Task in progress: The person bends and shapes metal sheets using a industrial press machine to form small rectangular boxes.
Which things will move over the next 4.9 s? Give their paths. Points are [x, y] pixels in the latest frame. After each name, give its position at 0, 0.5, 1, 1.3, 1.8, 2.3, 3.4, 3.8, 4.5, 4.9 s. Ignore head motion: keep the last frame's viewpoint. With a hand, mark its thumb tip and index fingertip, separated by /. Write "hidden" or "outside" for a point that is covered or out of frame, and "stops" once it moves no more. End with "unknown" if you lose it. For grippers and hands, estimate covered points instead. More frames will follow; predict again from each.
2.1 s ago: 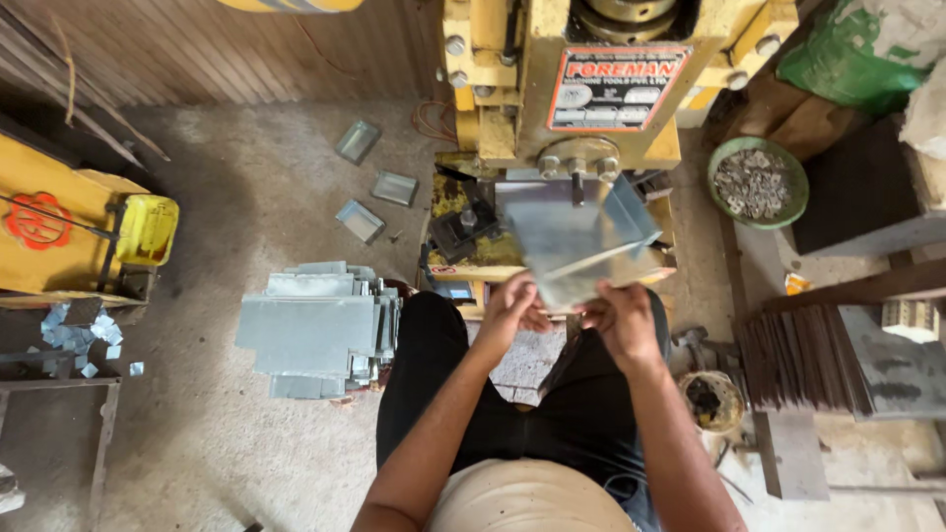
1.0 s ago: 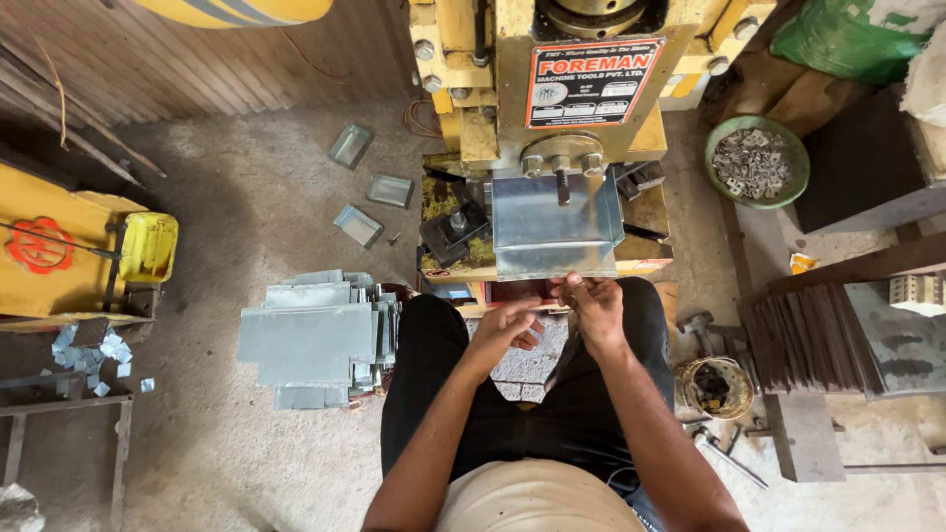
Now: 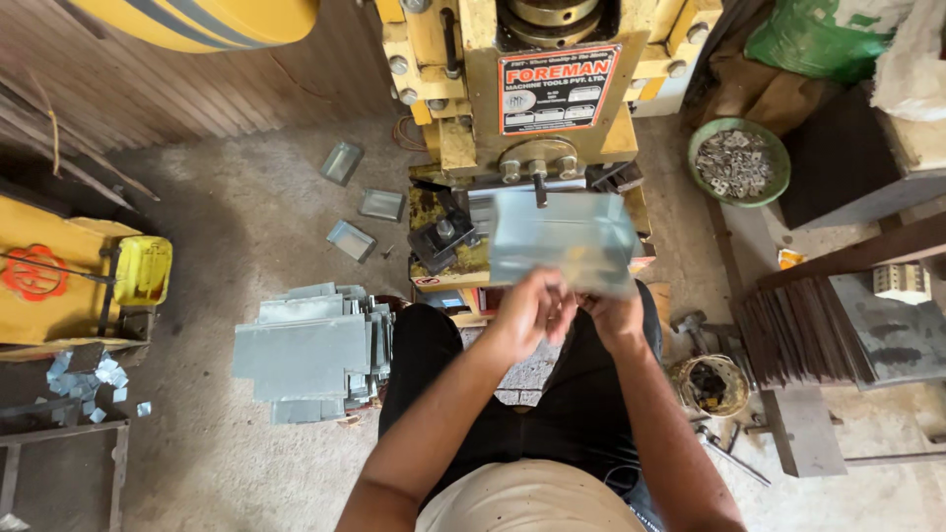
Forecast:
galvanized metal sheet box blank: [562, 241] [541, 237] [542, 211] [539, 211] [544, 211] [541, 268] [490, 310] [441, 347] [377, 139] [377, 139]
left hand: [554, 272]/[561, 297] [469, 270]/[488, 243] [502, 249]/[477, 215] [501, 250]/[475, 217] [510, 255]/[476, 217] [468, 290]/[477, 284] [428, 324]/[411, 308] [385, 370]/[376, 354] [378, 329]/[348, 302] [382, 331]/[357, 314]
right hand: [622, 264]/[592, 261] [581, 262]/[597, 229] [562, 245]/[591, 199] [564, 244]/[591, 201] [565, 237]/[587, 203] [582, 297]/[598, 272] [522, 332]/[531, 294] [485, 352]/[481, 332] [506, 351]/[496, 345] [523, 346]/[514, 341]

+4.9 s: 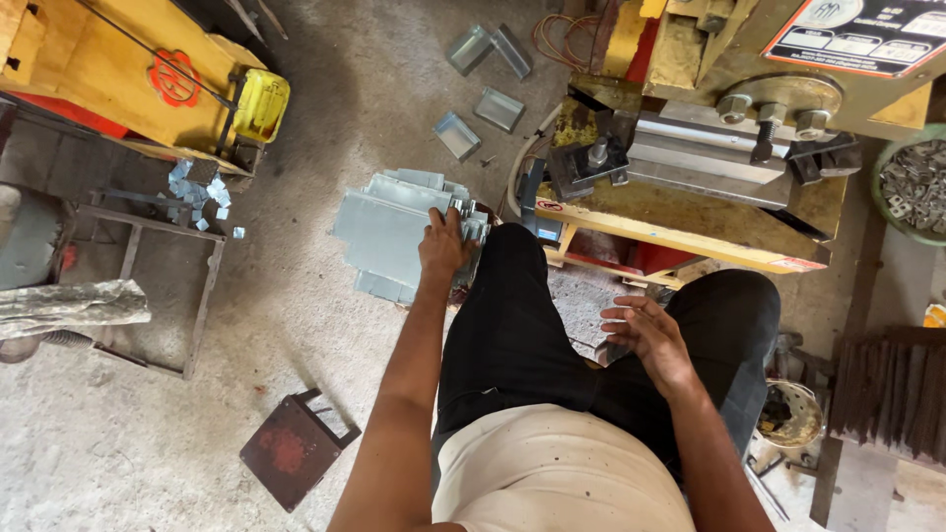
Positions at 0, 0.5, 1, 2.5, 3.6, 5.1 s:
galvanized metal sheet box blank: [390, 236] [396, 210] [591, 258] [700, 217] [748, 220] [700, 205]
left hand: [472, 242]/[453, 217] [419, 251]/[422, 237] [476, 243]/[476, 232] [600, 219]/[621, 219] [610, 238]/[656, 236] [603, 215]/[625, 214]
right hand: [630, 311]/[617, 301] [614, 306]/[601, 299] [627, 360]/[595, 322] [776, 274]/[785, 244] [794, 269]/[790, 250] [790, 265]/[779, 237]

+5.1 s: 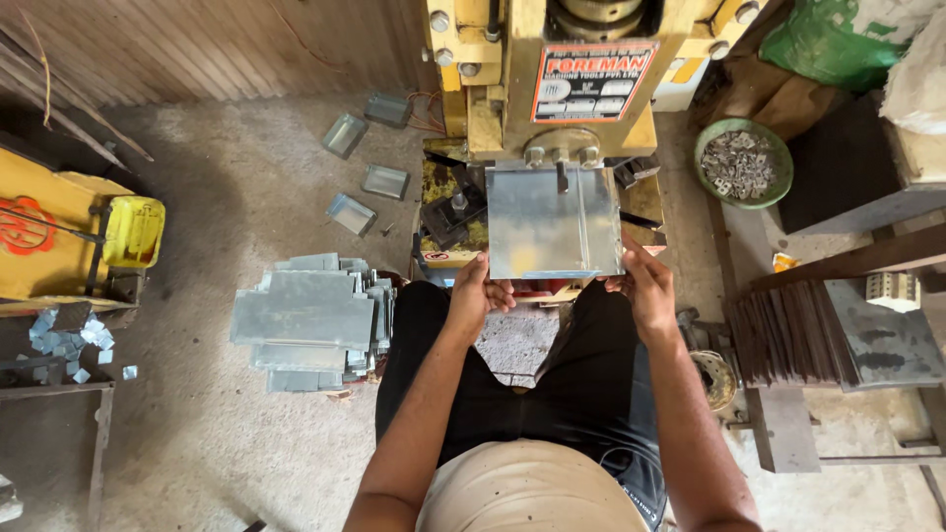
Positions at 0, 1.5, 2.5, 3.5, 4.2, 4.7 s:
galvanized metal sheet box blank: [553, 222] [546, 203] [559, 186] [555, 237] [557, 202] [553, 197]
left hand: [478, 250]/[499, 244] [491, 252]/[481, 229] [512, 267]/[513, 252] [454, 248]/[501, 236] [515, 253]/[508, 230] [508, 237]/[500, 220]
right hand: [631, 252]/[619, 231] [557, 271]/[550, 271] [562, 259]/[559, 247] [600, 254]/[613, 222] [576, 245]/[614, 211] [579, 234]/[610, 200]

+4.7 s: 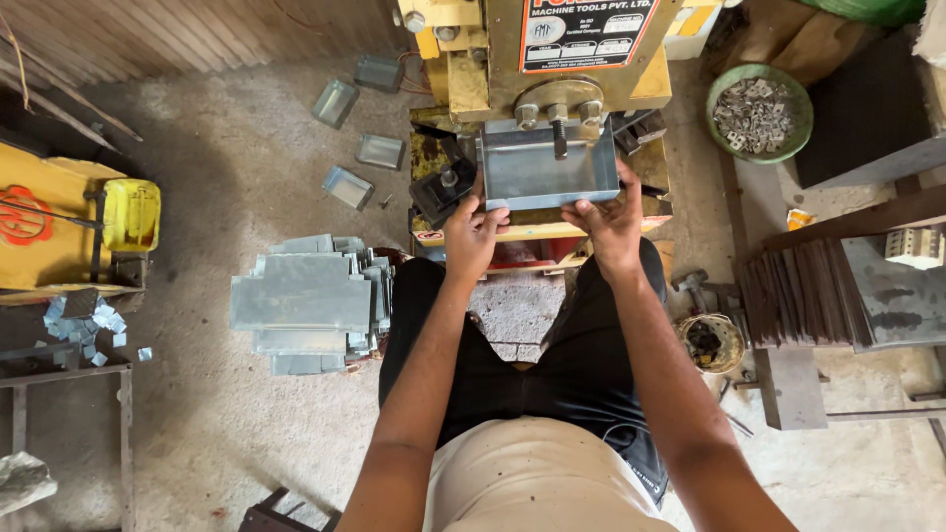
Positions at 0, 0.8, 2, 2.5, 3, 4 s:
galvanized metal sheet box blank: [550, 164] [554, 161] [534, 244] [484, 279] [460, 282] [319, 122]
left hand: [504, 209]/[494, 190] [522, 215]/[478, 176] [478, 261]/[471, 245] [437, 290]/[420, 272] [405, 299]/[387, 280] [335, 257]/[300, 240]
right hand: [578, 202]/[611, 164] [581, 196]/[618, 160] [583, 255]/[596, 224] [531, 288]/[543, 249] [502, 291]/[514, 252] [514, 299]/[503, 291]

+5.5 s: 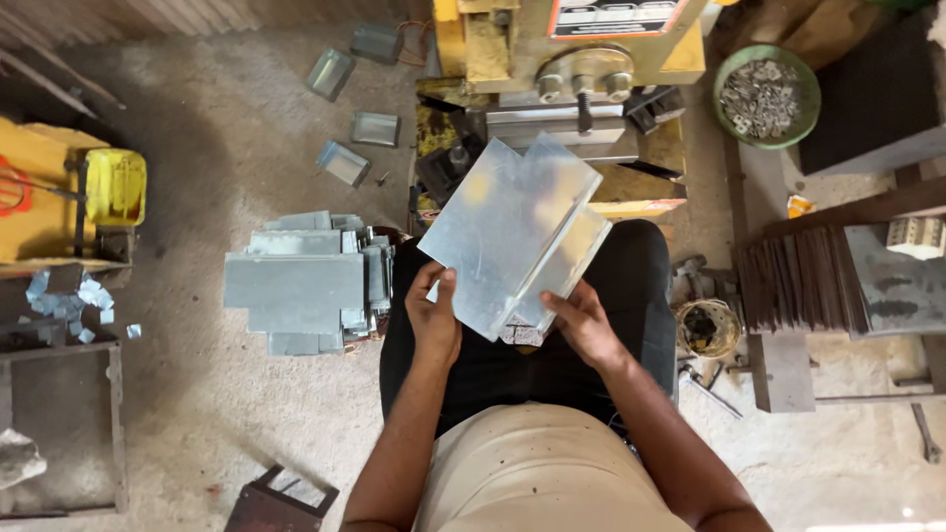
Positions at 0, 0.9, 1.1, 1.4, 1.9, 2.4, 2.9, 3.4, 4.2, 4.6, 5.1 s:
galvanized metal sheet box blank: [513, 236] [548, 213] [555, 202] [559, 194] [559, 189] [574, 150] [569, 184] [551, 181] [547, 181] [561, 173] [568, 172]
left hand: [450, 275]/[451, 267] [497, 254]/[501, 245] [501, 231]/[493, 212] [498, 227]/[489, 199] [497, 227]/[490, 198] [464, 211]/[493, 201] [536, 255]/[542, 214] [495, 213]/[498, 204] [483, 212]/[482, 191] [443, 199]/[490, 187] [494, 212]/[500, 196]
right hand: [547, 299]/[540, 280] [615, 230]/[606, 222] [627, 221]/[630, 199] [626, 207]/[634, 176] [627, 205]/[633, 175] [687, 175]/[636, 164] [603, 282]/[577, 265] [625, 232]/[623, 201] [624, 215]/[622, 184] [658, 176]/[613, 174] [580, 228]/[574, 217]

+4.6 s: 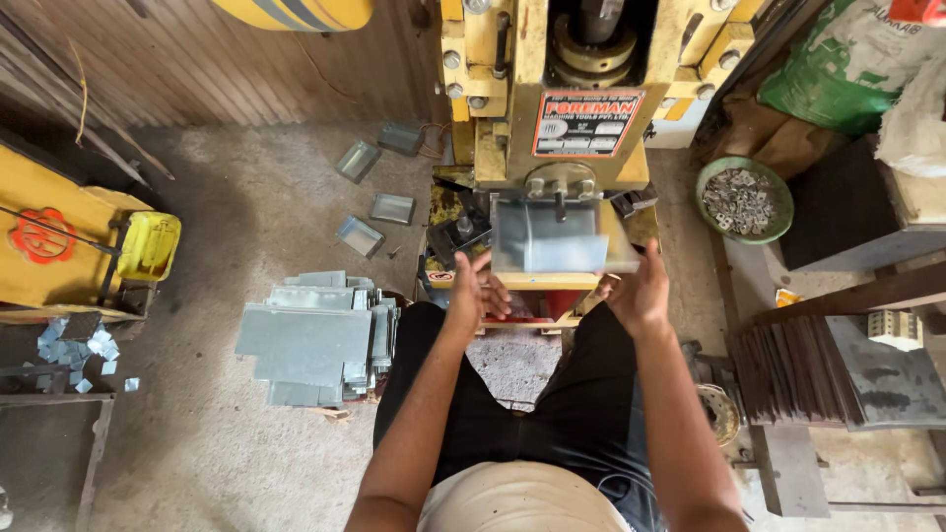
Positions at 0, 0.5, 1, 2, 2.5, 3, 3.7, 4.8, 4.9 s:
galvanized metal sheet box blank: [559, 236] [564, 236] [547, 236] [559, 221] [589, 300] [550, 222] [556, 208] [495, 344] [475, 353]
left hand: [454, 252]/[496, 246] [498, 265]/[505, 254] [505, 262]/[493, 233] [566, 235]/[575, 252] [503, 264]/[530, 273] [512, 261]/[507, 250] [510, 245]/[478, 233] [444, 347]/[439, 338] [425, 360]/[426, 353]
right hand: [643, 242]/[604, 239] [575, 285]/[570, 275] [553, 276]/[535, 285] [602, 290]/[574, 292] [675, 278]/[630, 254] [578, 260]/[603, 218] [590, 244]/[619, 219] [531, 354]/[547, 334] [516, 363]/[524, 339]

